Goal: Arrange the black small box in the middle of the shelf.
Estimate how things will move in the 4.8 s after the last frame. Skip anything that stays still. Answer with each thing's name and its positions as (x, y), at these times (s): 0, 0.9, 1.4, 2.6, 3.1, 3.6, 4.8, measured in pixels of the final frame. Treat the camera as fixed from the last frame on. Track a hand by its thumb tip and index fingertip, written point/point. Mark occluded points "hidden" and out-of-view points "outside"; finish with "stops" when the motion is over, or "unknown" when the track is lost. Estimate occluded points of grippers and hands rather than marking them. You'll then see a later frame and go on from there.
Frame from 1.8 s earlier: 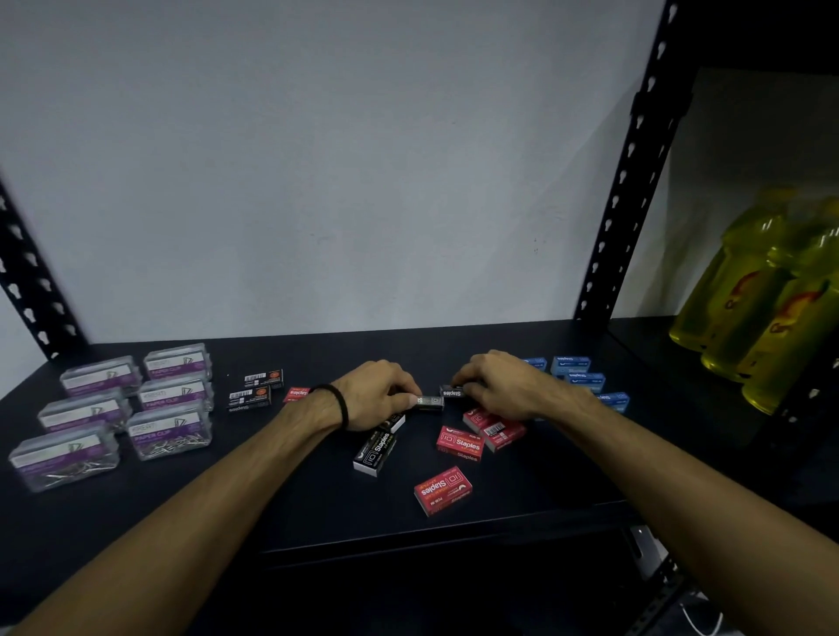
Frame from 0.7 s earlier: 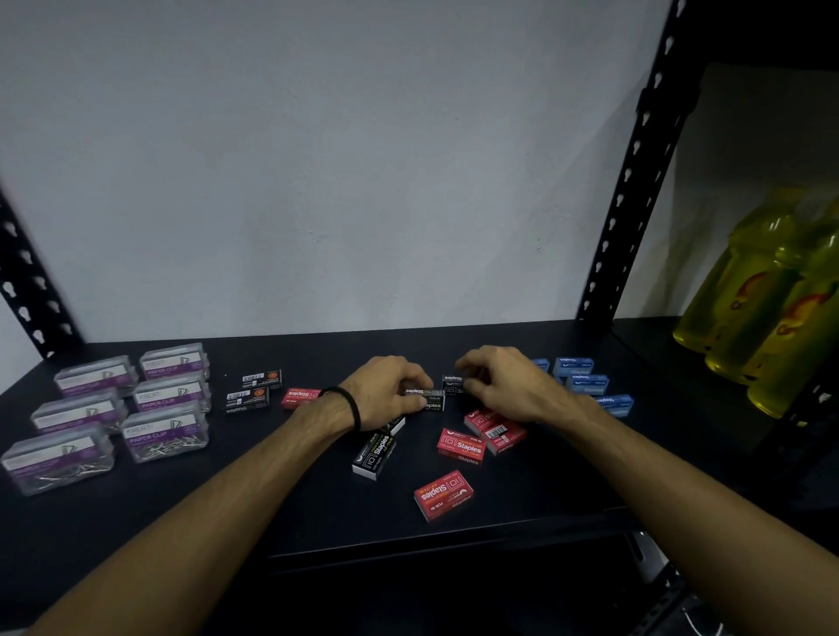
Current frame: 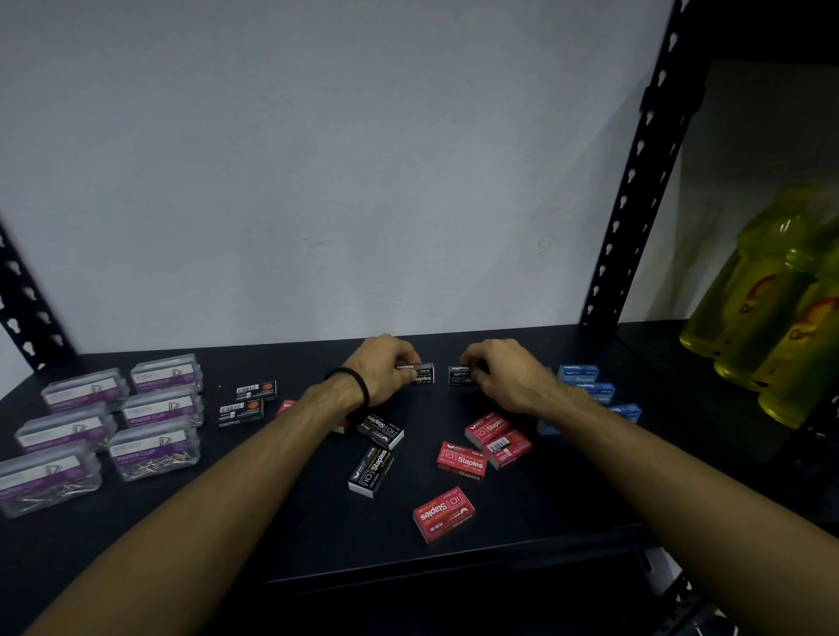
black staple box: (371, 469) (371, 469) (371, 469) (372, 474) (375, 462) (365, 462) (342, 446)
left hand: (415, 371)/(419, 367) (412, 374)/(417, 370) (413, 375)/(418, 366) (378, 459)/(358, 448) (373, 469)/(362, 460) (361, 472)/(363, 448) (338, 457)/(345, 442)
right hand: (476, 365)/(462, 359) (471, 363)/(457, 357) (466, 368)/(455, 353) (379, 420)/(388, 422) (382, 428)/(386, 427) (389, 433)/(392, 421) (405, 427)/(404, 422)

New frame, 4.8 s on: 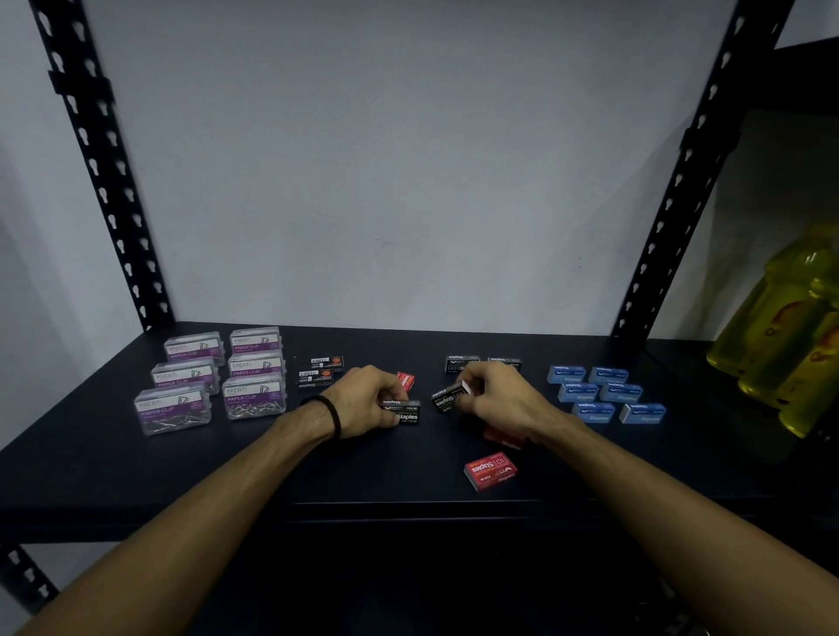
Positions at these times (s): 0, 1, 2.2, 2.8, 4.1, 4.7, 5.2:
black staple box: (402, 412) (401, 406) (463, 374) stops
black staple box: (450, 396) (447, 406) (502, 375) (502, 378) (507, 374) stops
left hand: (399, 420)/(406, 408) (393, 411)/(405, 400) (457, 374)/(465, 363) (461, 378)/(470, 369) (463, 365)/(464, 353) (354, 349)/(355, 337) (333, 368)/(334, 343)
right hand: (458, 401)/(458, 396) (452, 415)/(450, 410) (513, 372)/(501, 364) (511, 375)/(500, 367) (512, 373)/(506, 360) (409, 354)/(408, 346) (352, 359)/(349, 348)

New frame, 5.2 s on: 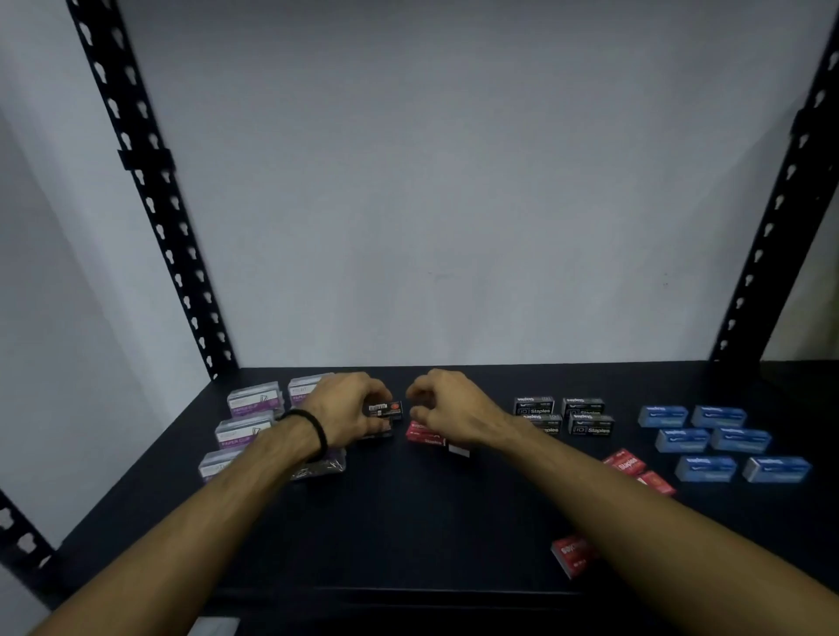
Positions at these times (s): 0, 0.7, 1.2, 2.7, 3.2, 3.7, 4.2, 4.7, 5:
black staple box: (378, 433) (377, 427) (379, 430) (401, 415) (407, 414) (417, 402) (419, 402) (410, 412) (410, 411)
black staple box: (384, 410) (388, 410) (408, 412) (446, 415) (452, 416) (465, 410) (461, 406) (453, 412) (458, 415)
left hand: (392, 420)/(392, 391) (380, 430)/(377, 411) (380, 436)/(379, 411) (397, 402)/(405, 398) (405, 419)/(411, 400) (417, 409)/(422, 393) (417, 407)/(422, 393) (401, 416)/(413, 401) (404, 413)/(411, 399)
right hand: (411, 408)/(407, 395) (397, 413)/(389, 404) (420, 405)/(415, 405) (451, 410)/(455, 405) (460, 414)/(463, 409) (464, 405)/(465, 402) (465, 409)/(462, 396) (461, 408)/(450, 396) (465, 394)/(459, 381)

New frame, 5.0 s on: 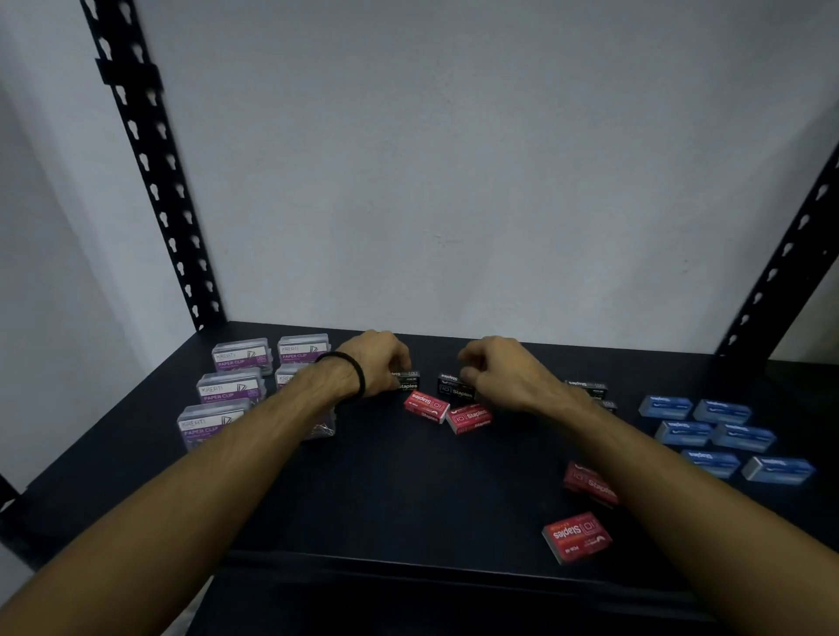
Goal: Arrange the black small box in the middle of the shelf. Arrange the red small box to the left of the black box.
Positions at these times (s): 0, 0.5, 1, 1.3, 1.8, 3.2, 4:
black staple box: (405, 380) (414, 373) (503, 389) (543, 410) (551, 425) (552, 427) hidden
black staple box: (455, 388) (467, 374) (573, 397) (610, 421) (613, 439) (623, 440) (623, 440)
left hand: (398, 382)/(407, 368) (407, 373)/(413, 368) (494, 389)/(502, 382) (533, 408)/(541, 393) (544, 420)/(550, 402) (528, 401)/(531, 385) (427, 403)/(436, 378)
right hand: (465, 367)/(459, 354) (477, 370)/(468, 369) (576, 385)/(564, 380) (605, 408)/(592, 401) (604, 423)/(588, 414) (606, 421)/(598, 404) (485, 405)/(465, 381)

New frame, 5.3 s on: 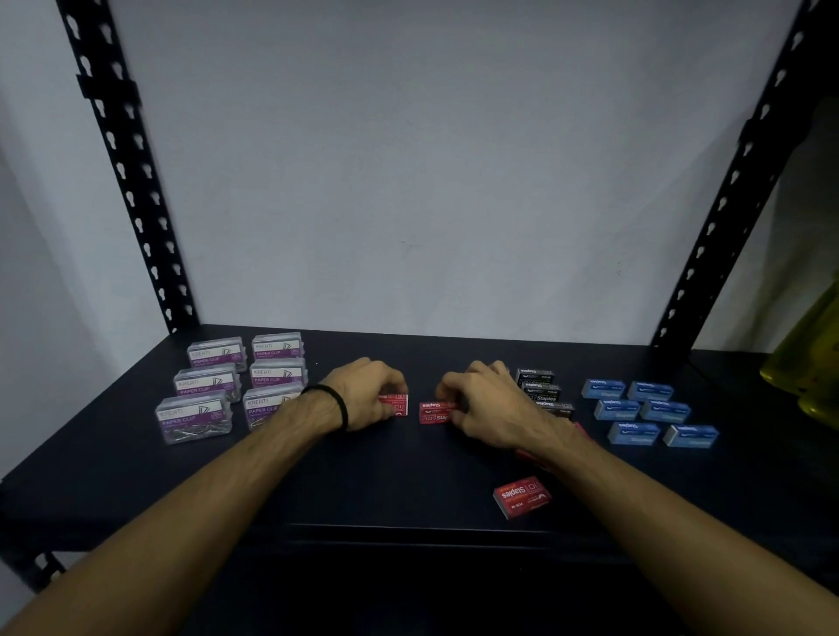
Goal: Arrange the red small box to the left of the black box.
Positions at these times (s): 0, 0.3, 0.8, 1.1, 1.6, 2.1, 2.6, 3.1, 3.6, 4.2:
red staple box: (393, 404) (394, 392) (386, 397) (379, 402) (381, 406) (384, 387) (385, 374) stops
red staple box: (437, 412) (436, 412) (436, 413) (434, 414) (430, 407) (425, 390) (416, 374) stops
left hand: (397, 410)/(405, 395) (391, 399)/(397, 381) (383, 403)/(395, 383) (374, 409)/(383, 392) (374, 405)/(385, 398) (377, 386)/(385, 377) (376, 374)/(384, 367) (379, 375)/(391, 357) (397, 356)/(409, 331) (491, 421)/(493, 415)
right hand: (448, 407)/(437, 392) (445, 405)/(436, 395) (444, 406)/(435, 395) (444, 405)/(435, 393) (438, 396)/(433, 390) (437, 377)/(431, 378) (430, 366)/(423, 369) (430, 368)/(424, 363) (449, 359)/(443, 347) (533, 409)/(528, 404)

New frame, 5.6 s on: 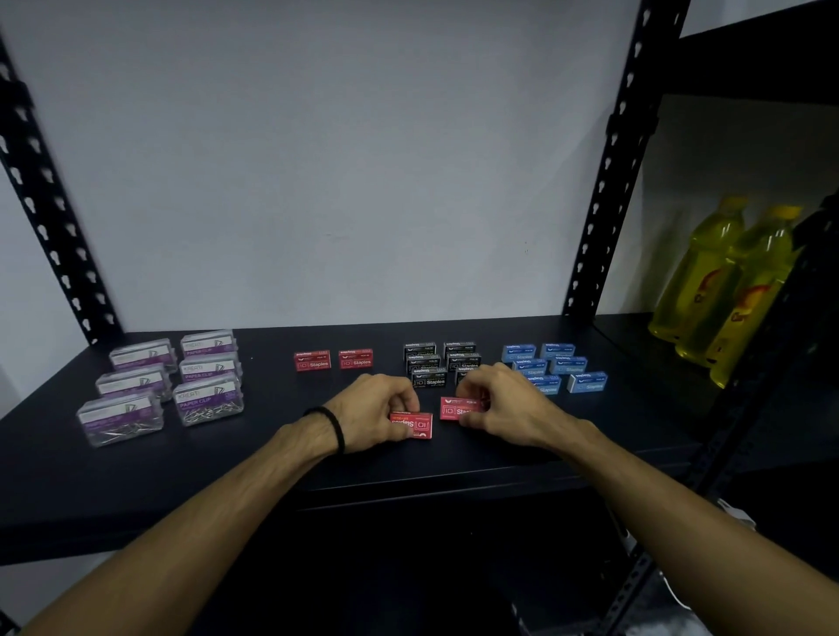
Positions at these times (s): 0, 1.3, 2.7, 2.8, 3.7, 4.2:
red staple box: (412, 425) (392, 403) (309, 374) stops
red staple box: (460, 409) (449, 410) (356, 366) (359, 368) (348, 373) (348, 374)
left hand: (416, 433)/(417, 413) (394, 411)/(411, 385) (317, 379)/(319, 370) (318, 379)/(323, 368) (310, 375)/(316, 365) (314, 368)/(313, 349)
right hand: (454, 418)/(458, 400) (451, 420)/(447, 408) (360, 368)/(357, 360) (366, 367)/(360, 365) (362, 370)/(354, 370) (362, 363)/(357, 350)

